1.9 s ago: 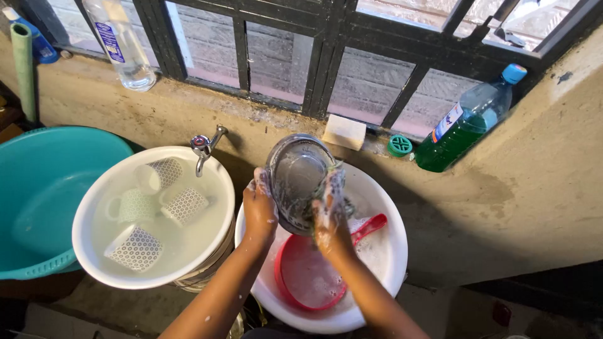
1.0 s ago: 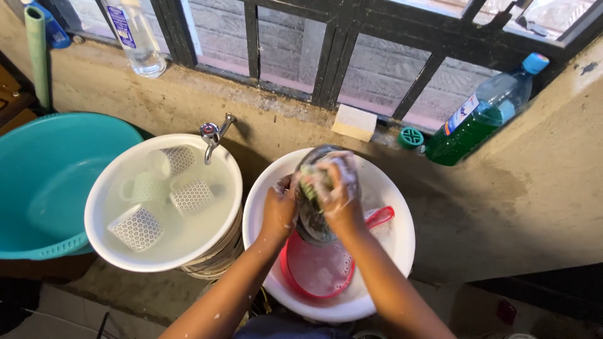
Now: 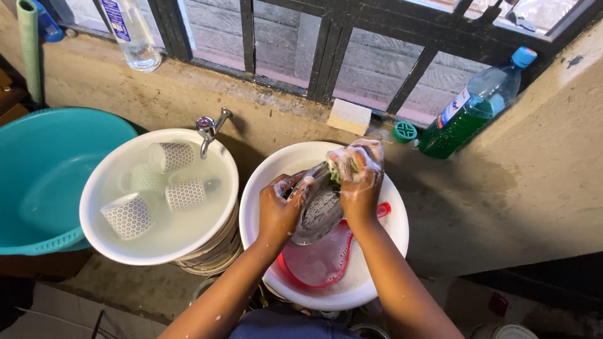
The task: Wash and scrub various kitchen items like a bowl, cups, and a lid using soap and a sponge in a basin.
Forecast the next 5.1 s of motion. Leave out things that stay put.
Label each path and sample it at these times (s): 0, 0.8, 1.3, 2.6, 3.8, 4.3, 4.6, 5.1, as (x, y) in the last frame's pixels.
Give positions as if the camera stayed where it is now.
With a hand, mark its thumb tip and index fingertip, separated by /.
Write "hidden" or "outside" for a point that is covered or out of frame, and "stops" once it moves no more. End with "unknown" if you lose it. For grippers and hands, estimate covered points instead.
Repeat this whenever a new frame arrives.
round steel lid: (317, 205) (314, 199) (314, 157) (337, 196) (312, 172) (332, 144) (349, 161) (311, 164)
green scrubbing cloth: (337, 169) (332, 167) (312, 166) (300, 166) (337, 173) (371, 185) (394, 194) (322, 171)
left hand: (309, 179)/(306, 178) (295, 179)/(291, 193) (273, 164)/(283, 160) (277, 177)/(288, 174) (276, 157)/(289, 153) (352, 176)/(333, 160) (304, 154)/(287, 133) (300, 176)/(288, 156)
right hand: (336, 156)/(337, 157) (322, 154)/(332, 152) (306, 167)/(334, 141) (311, 178)/(311, 146) (320, 188)/(342, 150) (335, 194)/(355, 173) (385, 165)/(388, 146) (315, 187)/(327, 151)

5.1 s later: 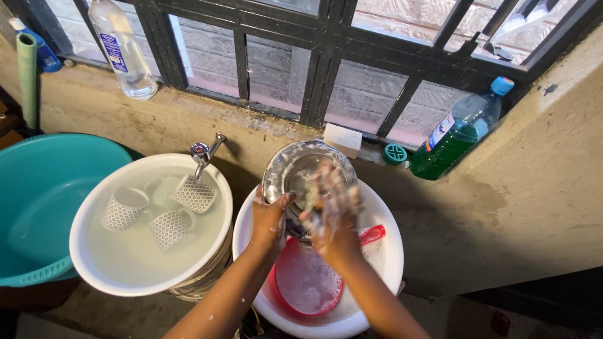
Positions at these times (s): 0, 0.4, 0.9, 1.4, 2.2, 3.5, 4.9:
round steel lid: (305, 184) (307, 188) (335, 213) (326, 205) (336, 224) (349, 214) (308, 198)
green scrubbing cloth: (316, 191) (322, 178) (293, 207) (349, 166) (362, 188) (315, 200) (320, 184)
left hand: (294, 196)/(283, 177) (302, 202)/(289, 179) (323, 215)/(309, 193) (320, 216)/(305, 187) (325, 215)/(314, 192) (324, 220)/(307, 190) (296, 198)/(289, 185)
right hand: (309, 207)/(320, 172) (316, 190)/(330, 155) (306, 188)/(302, 179) (343, 163)/(339, 157) (351, 181)/(359, 170) (335, 185)/(338, 160) (327, 194)/(331, 177)

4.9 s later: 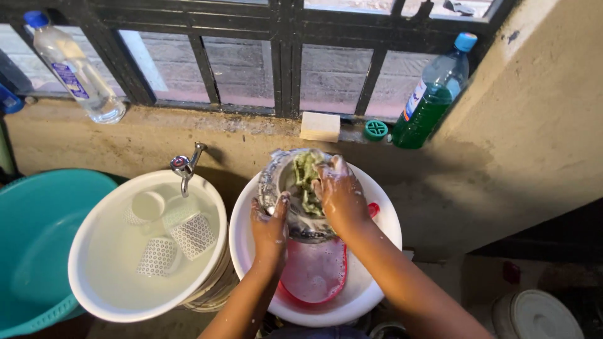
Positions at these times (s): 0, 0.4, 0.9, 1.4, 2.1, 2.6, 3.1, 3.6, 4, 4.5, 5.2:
round steel lid: (297, 195) (293, 186) (307, 195) (320, 194) (336, 210) (303, 182) (296, 178) (297, 189) (308, 190) (307, 197) (327, 196)
green scrubbing cloth: (307, 179) (303, 178) (312, 189) (309, 182) (313, 192) (346, 210) (364, 206) (366, 212) (338, 220) (344, 226) (325, 217)
left hand: (285, 198)/(277, 186) (275, 193)/(251, 189) (279, 193)/(263, 186) (303, 207)/(285, 188) (314, 219)/(294, 198) (289, 204)/(254, 188) (286, 197)/(279, 169) (288, 195)/(269, 178) (299, 218)/(296, 222) (301, 221)/(277, 204) (301, 218)/(297, 221)
right hand: (315, 187)/(317, 170) (298, 195)/(303, 175) (315, 182)/(322, 158) (319, 184)/(320, 166) (308, 181)/(308, 170) (359, 174)/(349, 174) (366, 179)/(355, 185) (364, 183)/(355, 188) (328, 197)/(341, 178) (324, 213)/(338, 177) (310, 212)/(310, 174)

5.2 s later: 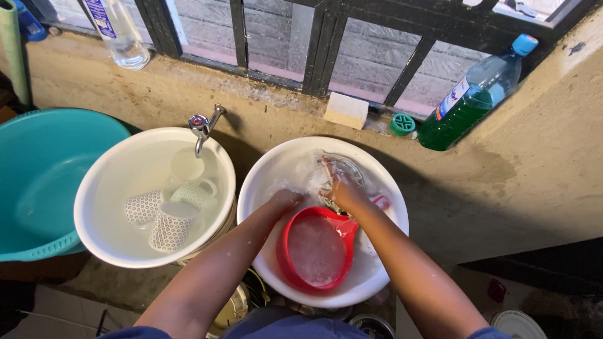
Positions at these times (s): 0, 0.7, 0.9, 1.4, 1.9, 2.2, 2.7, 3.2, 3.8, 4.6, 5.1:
round steel lid: (341, 179) (344, 149) (301, 142) (150, 183) (130, 195) (148, 186) stops
green scrubbing cloth: (332, 201) (353, 193) (351, 185) (265, 175) (346, 170) (365, 217) (348, 214) (350, 198) (366, 208) (345, 186) (343, 170)
red plastic scoop: (317, 249) (317, 249) (317, 249) (317, 249) (317, 249) (317, 249) (319, 240) (325, 224) (330, 228) (335, 163) (334, 189)
left hand: (304, 198)/(299, 200) (321, 166)/(320, 142) (285, 152)/(264, 132) (144, 195)/(122, 205) (192, 170)/(147, 172) (311, 187)/(301, 169) (316, 207)/(316, 199) (316, 190)/(318, 184) (301, 178)/(308, 179) (333, 203)/(302, 140) (309, 178)/(304, 156)
right hand: (318, 193)/(325, 155) (345, 164)/(371, 138) (337, 159)/(362, 133) (251, 146)/(252, 154) (328, 147)/(327, 157) (340, 190)/(349, 193) (328, 190)/(332, 184) (328, 176)/(334, 177) (348, 181)/(351, 183) (342, 183)/(336, 169) (330, 171)/(348, 156)

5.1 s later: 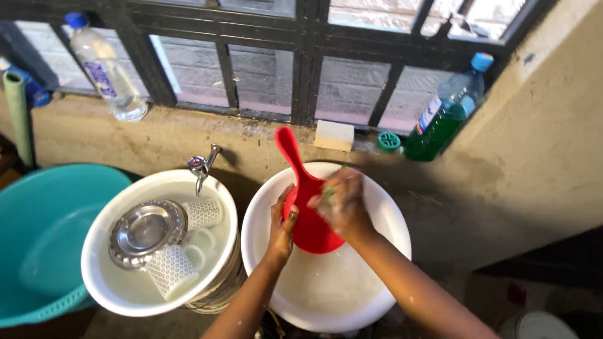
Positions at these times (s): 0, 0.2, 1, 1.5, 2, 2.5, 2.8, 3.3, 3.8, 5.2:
green scrubbing cloth: (327, 196) (304, 220) (301, 224) (321, 182) (322, 223) (335, 184) (316, 190) (315, 178) (286, 184) (326, 179)
red plastic scoop: (316, 217) (316, 204) (328, 198) (339, 195) (336, 188) (304, 209) (290, 202) (309, 190) (307, 187) (311, 213)
left hand: (297, 207)/(292, 186) (290, 200)/(287, 186) (297, 195)/(291, 181) (313, 194)/(302, 173) (323, 214)/(298, 182) (260, 196)/(279, 191) (250, 199)/(269, 197) (271, 183)/(283, 209) (272, 189)/(288, 196) (281, 196)/(286, 221)
right hand: (315, 198)/(330, 182) (306, 232)/(307, 216) (302, 219)/(306, 213) (322, 200)/(321, 189) (315, 194)/(311, 190) (331, 187)/(327, 189) (314, 205)/(318, 193) (329, 175)/(325, 174) (292, 212)/(292, 202) (319, 189)/(320, 184)

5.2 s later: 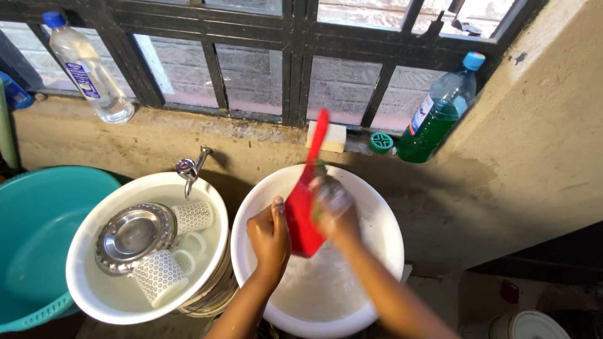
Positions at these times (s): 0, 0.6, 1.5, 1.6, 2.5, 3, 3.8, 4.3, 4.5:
green scrubbing cloth: (321, 179) (350, 210) (356, 218) (343, 216) (336, 221) (295, 224) (296, 229) stops
red plastic scoop: (305, 217) (308, 224) (302, 227) (302, 239) (283, 217) (296, 213) (267, 198) (249, 187) (243, 184)
cream soap bar: (328, 137) (328, 137) (328, 137) (328, 137) (328, 137) (328, 137) (328, 137) (319, 149) hidden
left hand: (275, 197)/(280, 222) (250, 194)/(267, 196) (259, 185)/(288, 192) (263, 185)/(293, 196) (267, 224)/(256, 191) (285, 207)/(270, 189) (290, 211)/(261, 182) (274, 203)/(238, 174) (250, 185)/(214, 165)
right hand: (314, 190)/(315, 185) (351, 183)/(342, 181) (328, 199)/(335, 198) (338, 199)/(344, 199) (341, 217)/(349, 202) (297, 223)/(302, 208) (321, 154)/(324, 142) (319, 181)/(312, 151) (322, 202)/(323, 173)

